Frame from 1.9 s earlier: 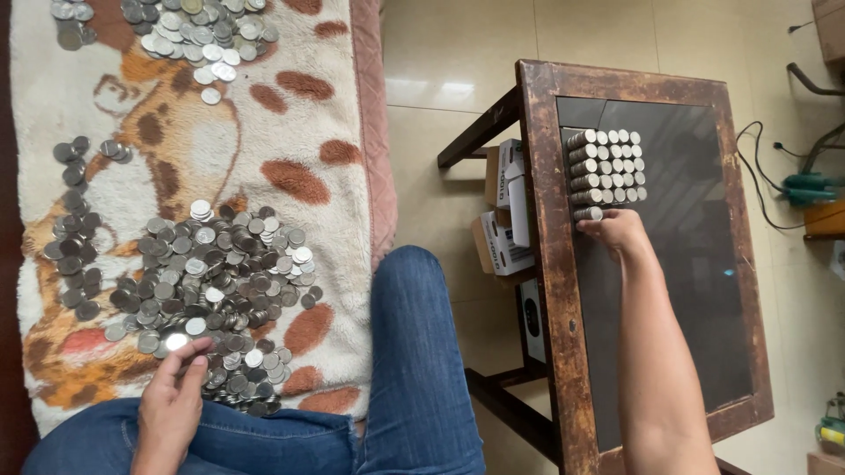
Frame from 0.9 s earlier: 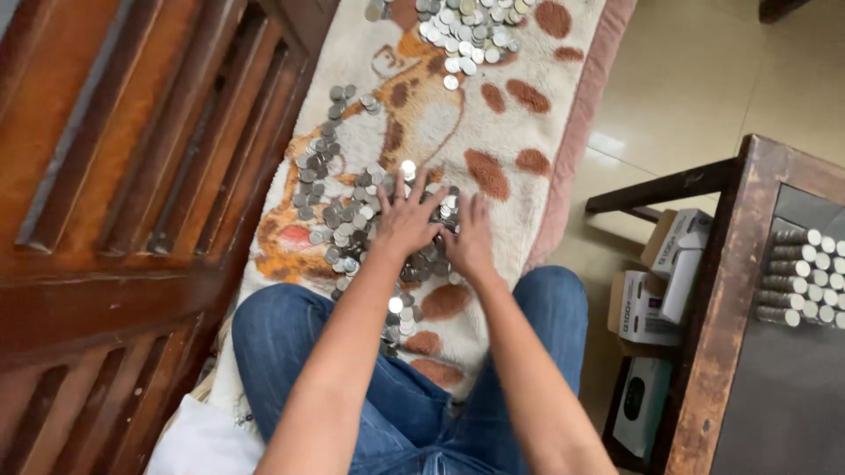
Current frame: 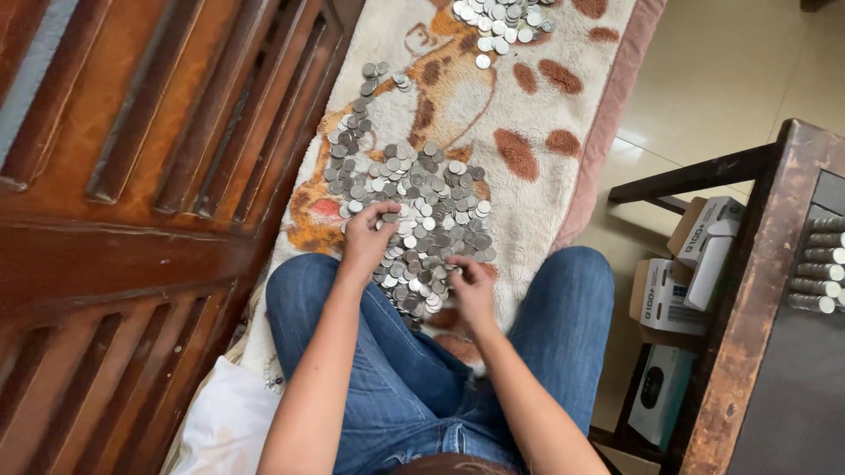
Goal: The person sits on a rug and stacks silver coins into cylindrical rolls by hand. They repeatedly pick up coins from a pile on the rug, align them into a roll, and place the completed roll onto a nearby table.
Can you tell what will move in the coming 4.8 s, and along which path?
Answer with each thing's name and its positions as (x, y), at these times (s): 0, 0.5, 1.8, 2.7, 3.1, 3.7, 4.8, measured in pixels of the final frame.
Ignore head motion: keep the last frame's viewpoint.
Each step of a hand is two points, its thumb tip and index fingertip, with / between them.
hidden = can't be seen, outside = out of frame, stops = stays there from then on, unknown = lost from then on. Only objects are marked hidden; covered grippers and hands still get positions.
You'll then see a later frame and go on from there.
stack of silver coins: (387, 219) (404, 239) (426, 300) (427, 296) (422, 301) (427, 304) (414, 267)
left hand: (397, 228)/(399, 206) (391, 218)/(411, 216) (428, 271)/(440, 274) (419, 279)/(439, 267) (410, 293)/(422, 273) (424, 291)/(429, 278) (407, 244)/(427, 235)
right hand: (450, 275)/(447, 259) (476, 255)/(463, 243) (452, 271)/(445, 255) (420, 312)/(437, 269) (406, 319)/(420, 279) (419, 317)/(424, 287) (445, 259)/(432, 243)

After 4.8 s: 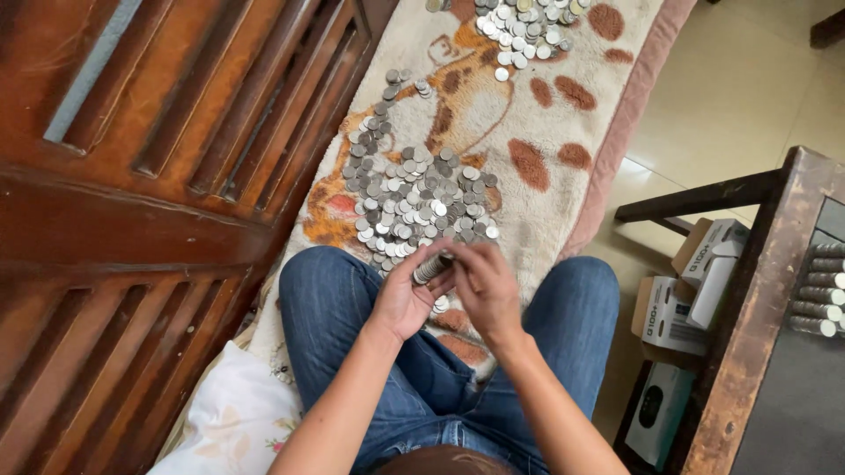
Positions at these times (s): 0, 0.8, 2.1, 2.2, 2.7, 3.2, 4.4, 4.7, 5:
stack of silver coins: (432, 268) (454, 286) (452, 282) (453, 282) (455, 280) (456, 276) (459, 271) stops
left hand: (426, 246)/(445, 239) (449, 256)/(471, 264) (445, 254)/(470, 264) (443, 252)/(468, 262) (445, 250)/(468, 260) (445, 247)/(470, 255) (441, 243)/(476, 250) (436, 239)/(478, 249) (435, 237)/(478, 248)
right hand: (464, 261)/(452, 244) (475, 284)/(471, 263) (463, 284)/(471, 263) (461, 287)/(470, 263) (457, 287)/(472, 259) (452, 286)/(472, 257) (448, 283)/(475, 248) stops

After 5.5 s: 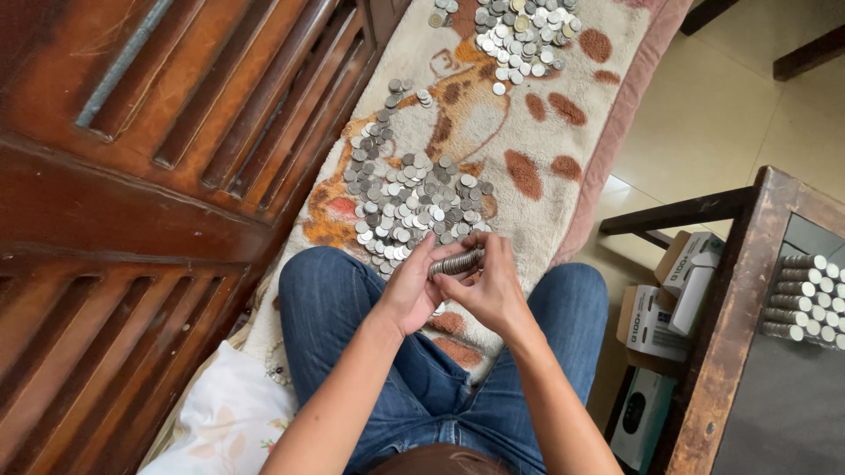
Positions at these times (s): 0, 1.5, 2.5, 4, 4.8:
stack of silver coins: (456, 264) (841, 377) (816, 341) (797, 342) (797, 342)
left hand: (430, 232)/(473, 244) (426, 235)/(441, 223) (385, 239)/(396, 229) (401, 250)/(421, 243) (411, 244)/(424, 253)
right hand: (439, 281)/(469, 242) (782, 377)/(789, 371) (765, 356)/(782, 355) (457, 252)/(452, 244) (466, 240)/(461, 220)

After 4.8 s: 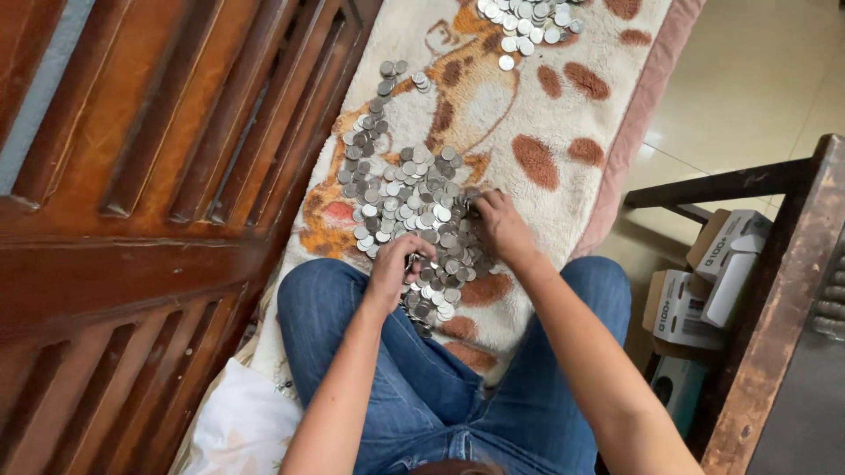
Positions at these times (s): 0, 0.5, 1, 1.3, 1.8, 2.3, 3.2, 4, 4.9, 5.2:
stack of silver coins: (412, 261) (434, 275) (422, 288) (420, 281) (430, 287) (429, 289) (413, 265) (452, 266) (467, 270) (465, 278)
left hand: (418, 241)/(432, 250) (427, 247)/(445, 245) (416, 257)/(433, 255) (415, 255)/(438, 255) (424, 258)/(439, 261) (435, 261)/(442, 255) (414, 247)/(427, 243) (444, 248)/(471, 232) (469, 270)/(483, 246) (474, 264)/(488, 255)
right hand: (478, 228)/(472, 207) (467, 263)/(464, 244) (432, 298)/(421, 274) (418, 295)/(417, 273) (449, 275)/(442, 265) (432, 286)/(432, 267) (490, 258)/(491, 245) (487, 271)/(480, 244) (497, 270)/(496, 251) (487, 277)/(488, 250)

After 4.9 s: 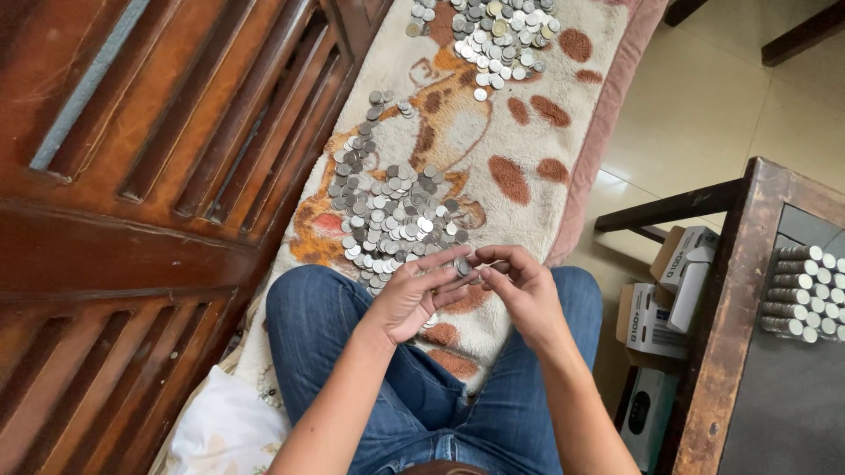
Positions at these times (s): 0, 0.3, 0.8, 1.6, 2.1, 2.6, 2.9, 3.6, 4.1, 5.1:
stack of silver coins: (450, 272) (449, 279) (445, 281) (433, 279) (416, 265) (421, 251) (421, 266) (439, 277) (440, 277) (446, 280)
left hand: (452, 271)/(464, 251) (457, 264)/(469, 259) (443, 258)/(464, 260) (435, 260)/(457, 259) (416, 245)/(440, 244) (419, 233)/(441, 226) (424, 238)/(434, 237) (427, 243)/(456, 252) (426, 244)/(455, 253) (435, 249)/(463, 256)
right hand: (478, 270)/(476, 253) (469, 278)/(470, 253) (466, 280)/(468, 254) (484, 270)/(486, 258) (481, 186)/(486, 187) (466, 212)/(466, 189) (436, 256)/(418, 239) (457, 274)/(462, 251) (456, 274)/(466, 253) (449, 283)/(469, 258)

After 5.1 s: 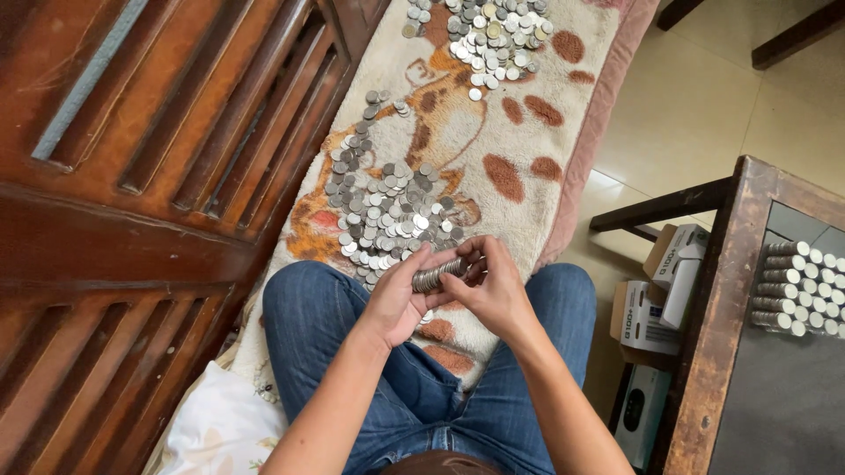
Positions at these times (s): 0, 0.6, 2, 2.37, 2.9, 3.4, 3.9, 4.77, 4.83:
stack of silver coins: (440, 274) (440, 276) (441, 270) (444, 267) (444, 263) (454, 248) (624, 330) (792, 339) (790, 341)
left hand: (429, 243)/(457, 252) (430, 246)/(459, 252) (431, 239)/(463, 246) (425, 237)/(463, 246) (422, 237)/(457, 245) (439, 258)/(446, 233) (410, 247)/(418, 229) (384, 261)/(381, 246) (383, 262)/(382, 246)
right hand: (443, 277)/(463, 254) (441, 282)/(463, 253) (434, 283)/(465, 246) (435, 280)/(465, 244) (427, 282)/(459, 240) (454, 263)/(463, 230) (608, 327)/(611, 309) (779, 346)/(785, 335) (778, 348)/(790, 334)

